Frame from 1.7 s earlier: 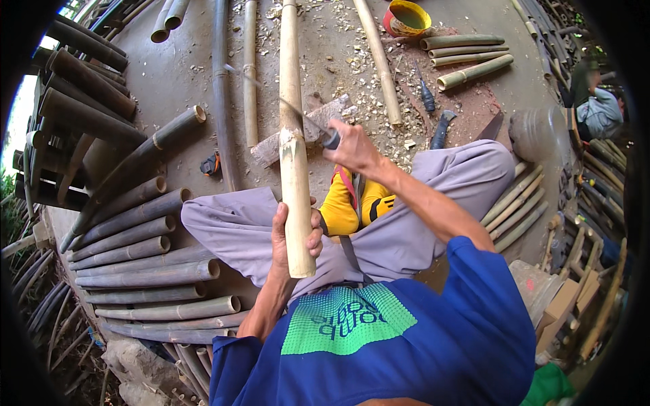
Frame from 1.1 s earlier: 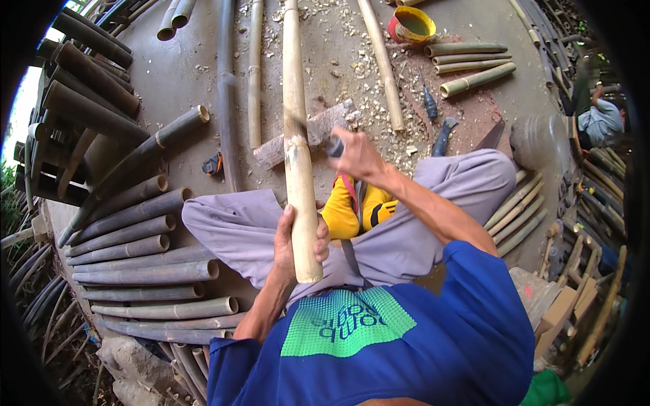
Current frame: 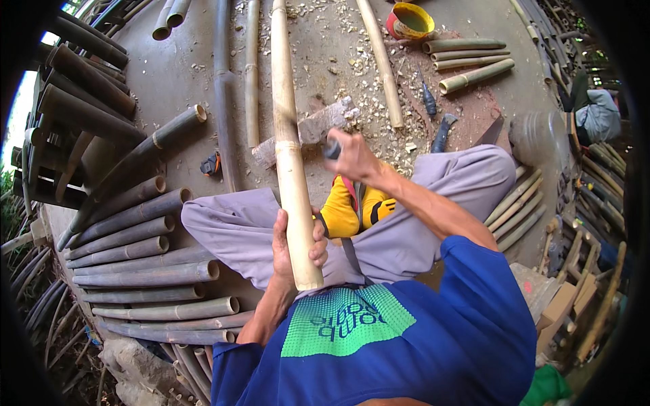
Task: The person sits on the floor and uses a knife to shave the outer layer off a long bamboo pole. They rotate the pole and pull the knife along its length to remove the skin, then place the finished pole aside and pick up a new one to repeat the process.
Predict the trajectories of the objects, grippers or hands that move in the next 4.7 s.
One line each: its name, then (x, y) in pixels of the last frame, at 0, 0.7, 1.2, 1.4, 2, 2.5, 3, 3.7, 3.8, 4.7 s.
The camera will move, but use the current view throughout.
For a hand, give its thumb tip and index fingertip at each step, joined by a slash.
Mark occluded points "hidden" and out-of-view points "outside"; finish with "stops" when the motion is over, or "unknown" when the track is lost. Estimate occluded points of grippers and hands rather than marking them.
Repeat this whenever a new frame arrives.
pale shaved bamboo pole: (286, 137) (256, 161) (275, 172) (315, 189) (325, 180) (323, 180) (325, 172) (319, 165) (320, 165) (307, 156)
long knife with dark handle: (303, 128) (285, 113) (454, 15) (435, 74) (341, 113) (353, 108) (362, 105) (357, 80) (360, 102) (312, 89)
left hand: (276, 212)/(315, 209) (265, 171)/(237, 147) (279, 224)/(272, 200) (311, 244)/(300, 220) (310, 256)/(293, 223) (314, 251)/(299, 227) (312, 243)/(302, 227) (296, 212)/(303, 228) (297, 211)/(303, 227) (282, 194)/(302, 212)
right hand: (324, 167)/(331, 158) (323, 155)/(331, 141) (440, 52)/(453, 37) (422, 95)/(428, 84) (371, 139)/(375, 133) (369, 131)/(374, 125) (367, 129)/(372, 124) (364, 118)/(368, 114) (365, 117)/(369, 113) (353, 119)/(356, 115)

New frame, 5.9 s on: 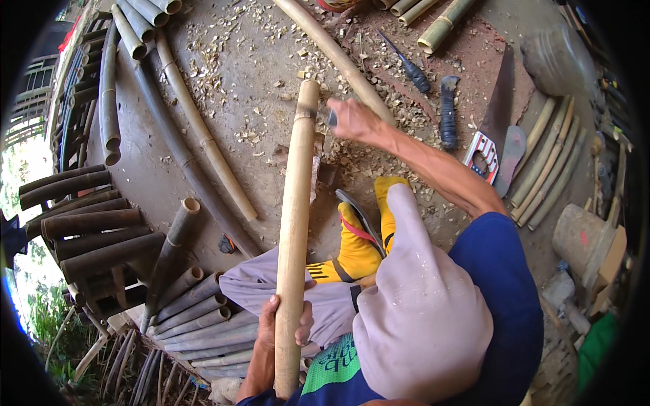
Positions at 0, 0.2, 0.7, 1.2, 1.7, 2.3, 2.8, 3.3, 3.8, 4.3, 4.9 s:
pale shaved bamboo pole: (294, 235) (292, 235) (289, 232) (283, 231) (263, 190) (297, 44) stops
long knife with dark handle: (310, 110) (314, 104) (276, 113) (254, 150) (355, 114) (477, 85) (472, 81) (473, 87) stops
large pale notched wooden block: (314, 183) (314, 183) (314, 183) (314, 183) (314, 183) (313, 188) (293, 184) (140, 254) (213, 305) (203, 301) (289, 179)
left hand: (271, 294)/(311, 287) (268, 292)/(306, 284) (266, 286)/(306, 279) (263, 278)/(302, 270) (258, 185)/(270, 194) (309, 182)/(282, 156) (302, 213)/(276, 190) (167, 257)/(142, 253) (232, 307)/(214, 308) (223, 300)/(207, 304) (296, 204)/(272, 181)
right hand: (339, 122)/(341, 119) (334, 118)/(336, 114) (331, 129)/(331, 125) (317, 139)/(314, 138) (365, 155)/(372, 143) (460, 124)/(479, 109) (461, 123)/(476, 109) (478, 193)/(491, 180) (495, 174)/(508, 159) (456, 181)/(464, 163) (470, 171)/(479, 157)

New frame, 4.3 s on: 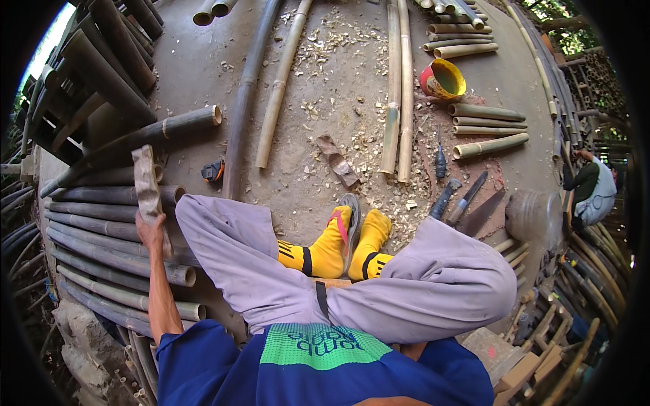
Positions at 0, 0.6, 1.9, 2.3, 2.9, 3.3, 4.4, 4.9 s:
large pale notched wooden block: (149, 198) (324, 160) (327, 171) stops
slender tan bamboo pole: (279, 81) (279, 81) (349, 143) (362, 140) (332, 126) (261, 144) (152, 358) (178, 352)
left hand: (161, 215)/(142, 207) (307, 183)/(307, 152) (356, 247)/(353, 254) (350, 252)/(345, 254) (339, 177)/(332, 167) (302, 154)/(301, 157) (172, 343)/(177, 349) (194, 350)/(189, 356)
right hand: (419, 253)/(432, 243) (432, 252)/(444, 245) (367, 215)/(363, 211) (355, 231)/(354, 214) (378, 242)/(382, 224) (374, 238)/(381, 218) (439, 52)/(439, 45) (389, 89)/(392, 83)

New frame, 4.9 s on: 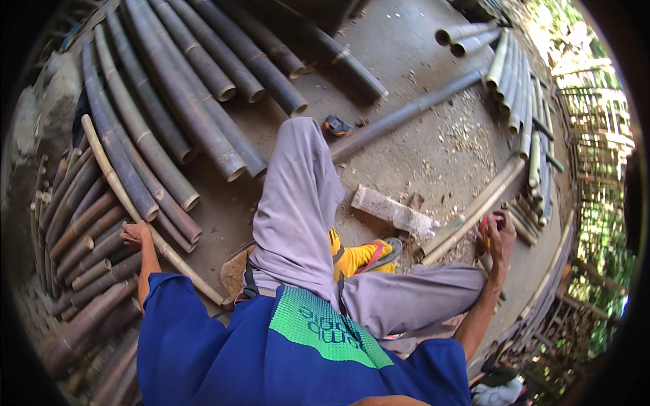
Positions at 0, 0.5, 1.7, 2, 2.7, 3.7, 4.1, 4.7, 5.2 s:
large pale notched wooden block: (394, 212) (394, 212) (408, 211) (387, 150) (360, 133) stops
slender tan bamboo pole: (137, 218) (103, 142) stops
long dark grey bamboo pole: (414, 108) (414, 108) (414, 108) (414, 108) (414, 102) (389, 108) (440, 142) (419, 205) (402, 230)
small brown notched wooden block: (413, 203) (413, 203) (413, 203) (413, 203) (413, 203) (434, 193) (448, 202) stops
left hand: (138, 223)/(128, 224) (234, 136)/(237, 122) (317, 202)/(320, 190) (317, 180)/(320, 164) (284, 176)/(280, 156) (424, 125)/(414, 128) (469, 150)/(455, 146) (439, 214)/(430, 213) (393, 244)/(395, 234)
right hand: (491, 218)/(494, 216) (495, 258)/(502, 254) (469, 335)/(479, 331) (463, 342)/(476, 336) (481, 303)/(485, 296) (429, 213)/(442, 204) (441, 214)/(431, 202) (339, 353)/(347, 338) (374, 273)/(387, 274)

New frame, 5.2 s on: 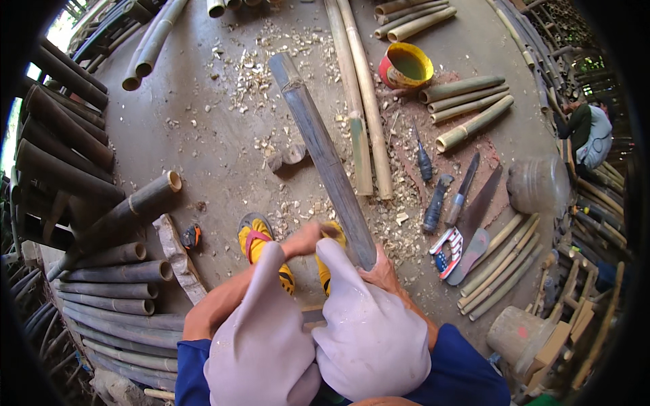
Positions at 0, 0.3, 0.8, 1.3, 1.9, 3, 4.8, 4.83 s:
pale shaved bamboo pole: (353, 101) (353, 101) (353, 101) (353, 101) (353, 101) (353, 101) (372, 157) (371, 155)
long dark grey bamboo pole: (340, 193) (343, 234) (334, 226) (322, 220) stops
small brown notched wooden block: (295, 155) (299, 151) (306, 161) (307, 171) (302, 171) stops
left hand: (335, 232)/(332, 215) (278, 168)/(266, 144) (285, 183)/(282, 161) (289, 193)/(284, 176) (289, 198)/(282, 180) (234, 177)/(232, 161) (392, 240)/(380, 230) (393, 237)/(382, 231)
right hand: (357, 267)/(371, 247) (357, 302)/(368, 281) (327, 338)/(320, 314) (323, 332)/(317, 315) (371, 304)/(363, 272) (405, 270)/(411, 249) (393, 284)/(399, 273) (390, 280)/(396, 267)

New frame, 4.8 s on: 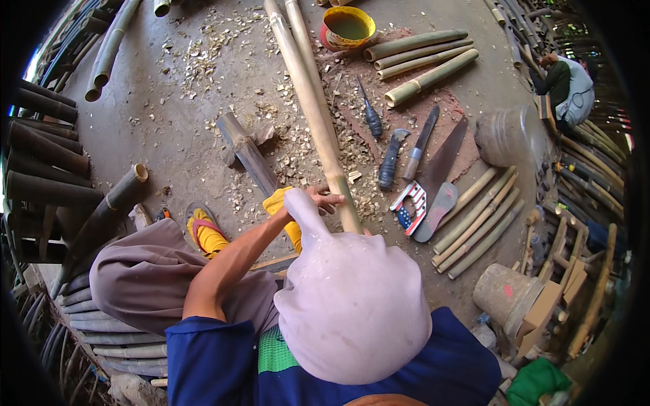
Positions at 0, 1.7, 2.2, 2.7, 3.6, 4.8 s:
pale shaved bamboo pole: (315, 118) (419, 36) (324, 48) (213, 92) (144, 165) (160, 218)
long knife with dark handle: (421, 143) (421, 143) (421, 143) (421, 143) (420, 137) (237, 124)
left hand: (341, 194)/(334, 190) (404, 44)/(396, 17) unknown
right hand: (347, 238)/(354, 226) (546, 197)/(564, 133) (263, 102)/(271, 82) (193, 148)/(196, 112) (406, 166)/(419, 157) (258, 173)/(261, 155)

